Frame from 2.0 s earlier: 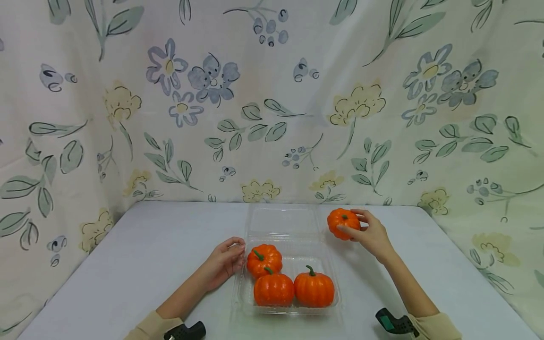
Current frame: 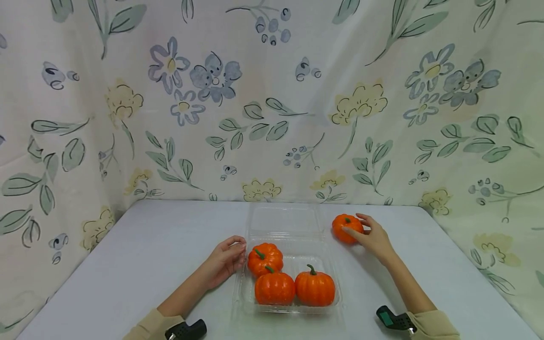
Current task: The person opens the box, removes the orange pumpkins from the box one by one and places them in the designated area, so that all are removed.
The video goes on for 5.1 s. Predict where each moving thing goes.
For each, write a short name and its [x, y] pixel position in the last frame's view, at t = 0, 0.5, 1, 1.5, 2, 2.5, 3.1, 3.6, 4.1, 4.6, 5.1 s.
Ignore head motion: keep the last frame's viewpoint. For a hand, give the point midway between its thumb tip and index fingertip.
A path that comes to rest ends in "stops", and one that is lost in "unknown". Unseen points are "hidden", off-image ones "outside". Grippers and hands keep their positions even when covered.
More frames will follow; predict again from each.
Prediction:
right hand: [352, 223] [359, 217] [359, 210] [347, 215] [335, 231] [326, 250] [318, 265] [313, 270] stops

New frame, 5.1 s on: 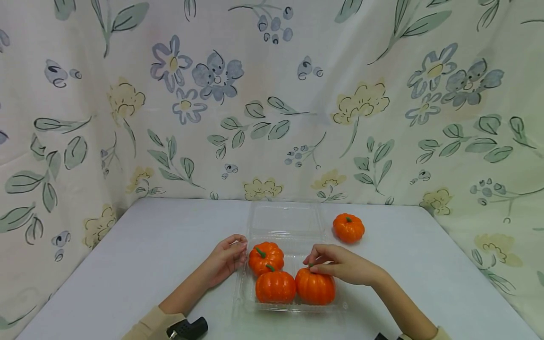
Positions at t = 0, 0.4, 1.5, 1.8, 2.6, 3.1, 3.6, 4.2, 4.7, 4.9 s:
small orange pumpkin: [315, 286] [315, 284] [314, 285] [314, 284] [313, 275] [318, 267] [324, 260] [334, 251] [341, 244] [344, 242]
right hand: [311, 270] [311, 271] [311, 280] [310, 280] [312, 273] [317, 265] [324, 258] [334, 249] [340, 243] [343, 240]

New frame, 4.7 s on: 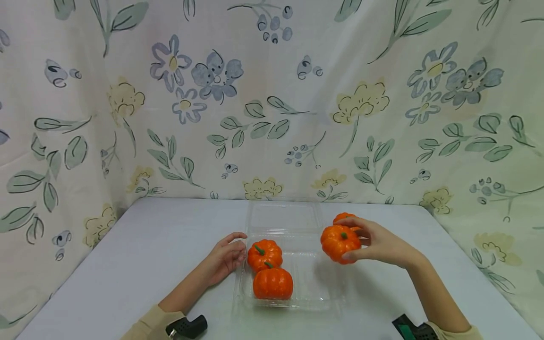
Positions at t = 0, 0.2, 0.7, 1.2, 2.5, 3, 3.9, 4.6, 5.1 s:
small orange pumpkin: [341, 244] [343, 242] [352, 236] [362, 230] [388, 218] [389, 219] [392, 224] [392, 230] [391, 232]
right hand: [340, 242] [342, 239] [351, 233] [361, 226] [390, 214] [390, 216] [394, 220] [395, 224] [393, 226]

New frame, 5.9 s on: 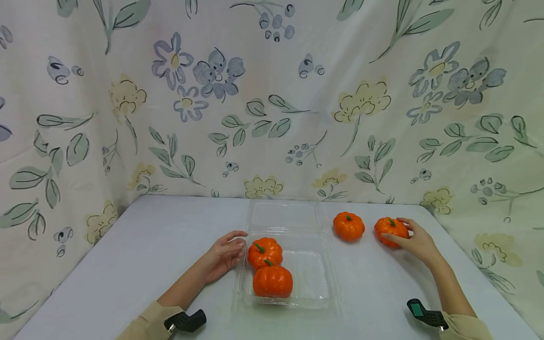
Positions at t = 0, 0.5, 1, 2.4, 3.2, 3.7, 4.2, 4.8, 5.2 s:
right hand: [394, 227] [394, 226] [396, 224] [387, 210] [375, 207] [362, 211] [347, 216] [327, 225] [313, 234]

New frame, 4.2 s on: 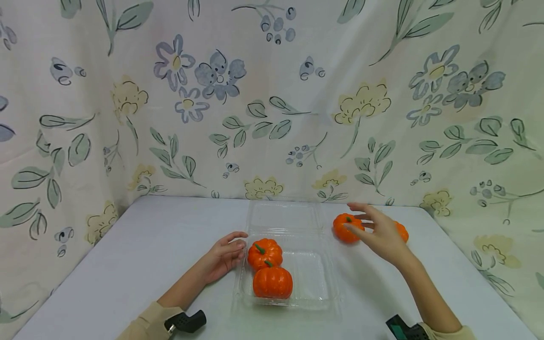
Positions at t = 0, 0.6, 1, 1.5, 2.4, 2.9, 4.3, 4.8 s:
right hand: [347, 217] [327, 227] [313, 235] [301, 245] [291, 250] [282, 248] [266, 248] [265, 247]

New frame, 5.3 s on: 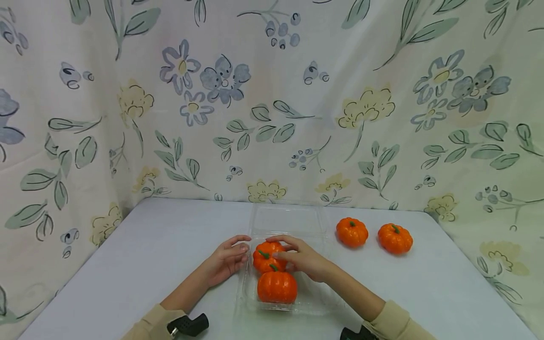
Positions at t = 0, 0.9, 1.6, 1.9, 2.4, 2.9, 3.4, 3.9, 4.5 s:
small orange pumpkin: [269, 257] [273, 251] [280, 247] [282, 247] [288, 245] [291, 248] [297, 249] [303, 248] [317, 249]
right hand: [269, 249] [271, 247] [276, 248] [279, 249] [285, 247] [290, 242] [296, 244] [303, 245] [318, 245]

